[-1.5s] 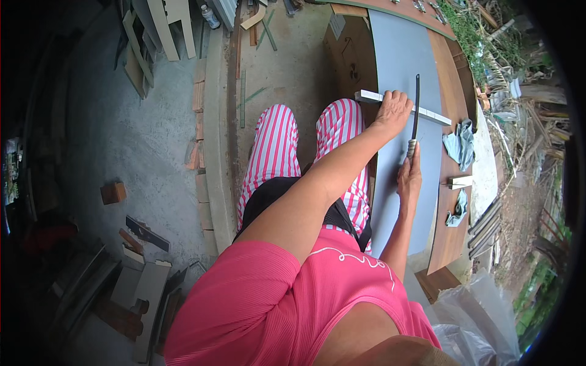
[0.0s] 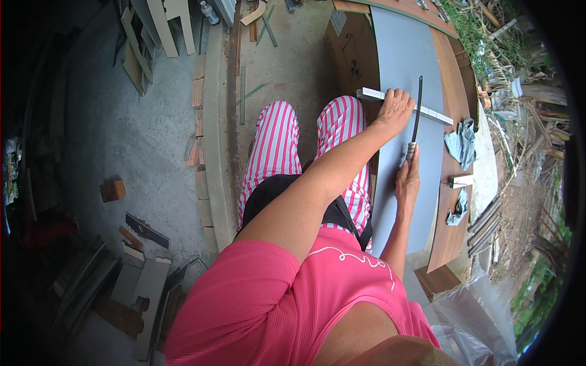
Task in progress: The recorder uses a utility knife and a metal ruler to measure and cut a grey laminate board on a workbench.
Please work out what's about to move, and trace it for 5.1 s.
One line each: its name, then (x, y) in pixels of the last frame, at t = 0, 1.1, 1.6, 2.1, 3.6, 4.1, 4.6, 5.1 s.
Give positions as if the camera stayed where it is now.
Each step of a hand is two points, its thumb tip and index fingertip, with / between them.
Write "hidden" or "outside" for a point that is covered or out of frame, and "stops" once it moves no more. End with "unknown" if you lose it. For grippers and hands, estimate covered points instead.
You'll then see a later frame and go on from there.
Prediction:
black hacksaw blade with wrapped handle: (418, 121) (419, 108) (416, 131) (420, 91) (420, 94) (414, 140) (419, 101) (416, 129)
right hand: (406, 164)/(417, 149) (411, 147)/(420, 133) (405, 173)/(416, 158) (414, 129)/(424, 115) (413, 135)/(423, 121) (402, 182)/(414, 167) (412, 144)/(421, 129) (406, 173)/(417, 157)

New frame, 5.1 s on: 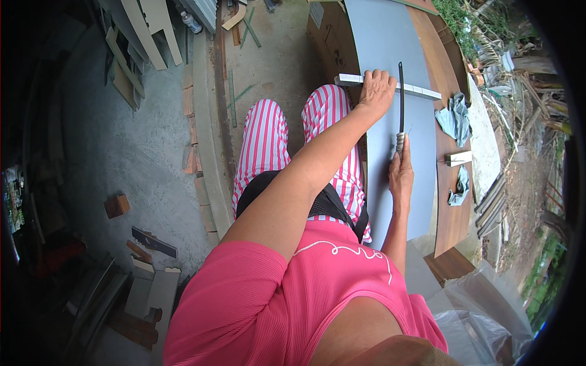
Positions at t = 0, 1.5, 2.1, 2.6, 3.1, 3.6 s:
black hacksaw blade with wrapped handle: (402, 109) (414, 80) (412, 111) (413, 86) (417, 116) (426, 107)
right hand: (398, 154)/(407, 137) (411, 120)/(418, 104) (406, 154)/(416, 137) (408, 127)/(416, 111) (405, 160)/(416, 146) (415, 148)/(426, 134)

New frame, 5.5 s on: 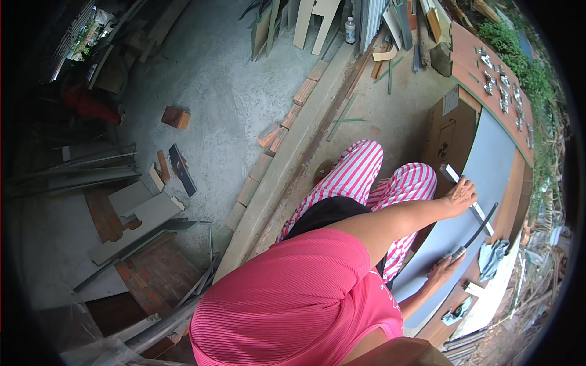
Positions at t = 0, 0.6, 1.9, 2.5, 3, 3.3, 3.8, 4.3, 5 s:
black hacksaw blade with wrapped handle: (476, 232) (477, 231) (472, 212) (469, 209) (476, 195) (466, 213) (480, 185) (463, 217) (466, 209)
left hand: (469, 201)/(470, 198) (466, 198)/(469, 193) (465, 194)/(467, 189) stops
right hand: (451, 257)/(465, 252) (453, 254)/(464, 250) (445, 244)/(461, 236) (444, 242)/(459, 233) (454, 226)/(468, 217) (443, 244)/(459, 235) (459, 217)/(472, 209) (438, 248)/(453, 239) (443, 241)/(458, 231)

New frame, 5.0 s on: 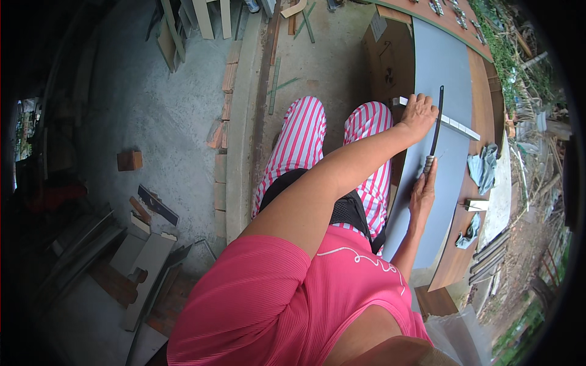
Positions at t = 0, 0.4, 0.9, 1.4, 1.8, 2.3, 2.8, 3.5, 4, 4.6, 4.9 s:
black hacksaw blade with wrapped handle: (437, 132) (440, 109) (438, 134) (439, 145) (439, 154) (437, 142) (437, 141) (436, 137) (443, 102) (439, 118) (439, 105)
left hand: (426, 116)/(429, 111) (428, 116)/(429, 111) (428, 117)/(430, 113) (428, 118)/(430, 114) (431, 116)/(434, 111) (417, 110)/(417, 100) (422, 111)/(422, 102) (424, 108)/(427, 104) stops
right hand: (424, 174)/(437, 159) (430, 151)/(442, 135) (425, 175)/(437, 160) unknown

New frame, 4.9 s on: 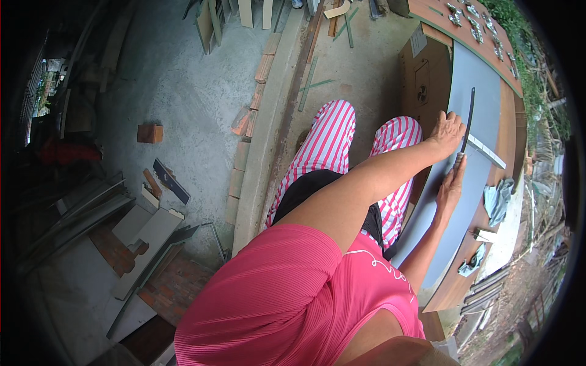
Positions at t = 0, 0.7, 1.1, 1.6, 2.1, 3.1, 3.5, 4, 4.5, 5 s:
black hacksaw blade with wrapped handle: (467, 131) (466, 136) (464, 146) (466, 136) (462, 154) (457, 163) (469, 121) stops
right hand: (453, 171)/(466, 157) (450, 176)/(463, 163) (447, 187)/(462, 173) (452, 176)/(465, 161) (444, 194)/(459, 180) (440, 203)/(454, 189) (455, 161)/(468, 148) (455, 156)/(470, 144) stops

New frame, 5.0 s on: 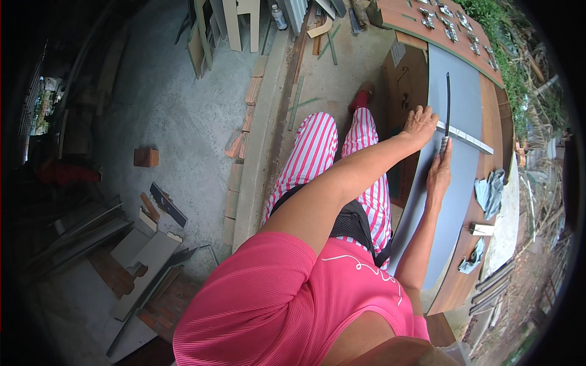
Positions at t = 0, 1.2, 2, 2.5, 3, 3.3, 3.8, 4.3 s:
black hacksaw blade with wrapped handle: (449, 115) (447, 123) (448, 107) (446, 141) (447, 120) (444, 152) (448, 115) (446, 143)
right hand: (440, 154)/(453, 139) (439, 164)/(451, 147) (443, 148)/(454, 131) (434, 184)/(447, 167) (440, 161)/(451, 144) (429, 196)/(443, 180) (439, 156)/(450, 139) (433, 186)/(446, 170)

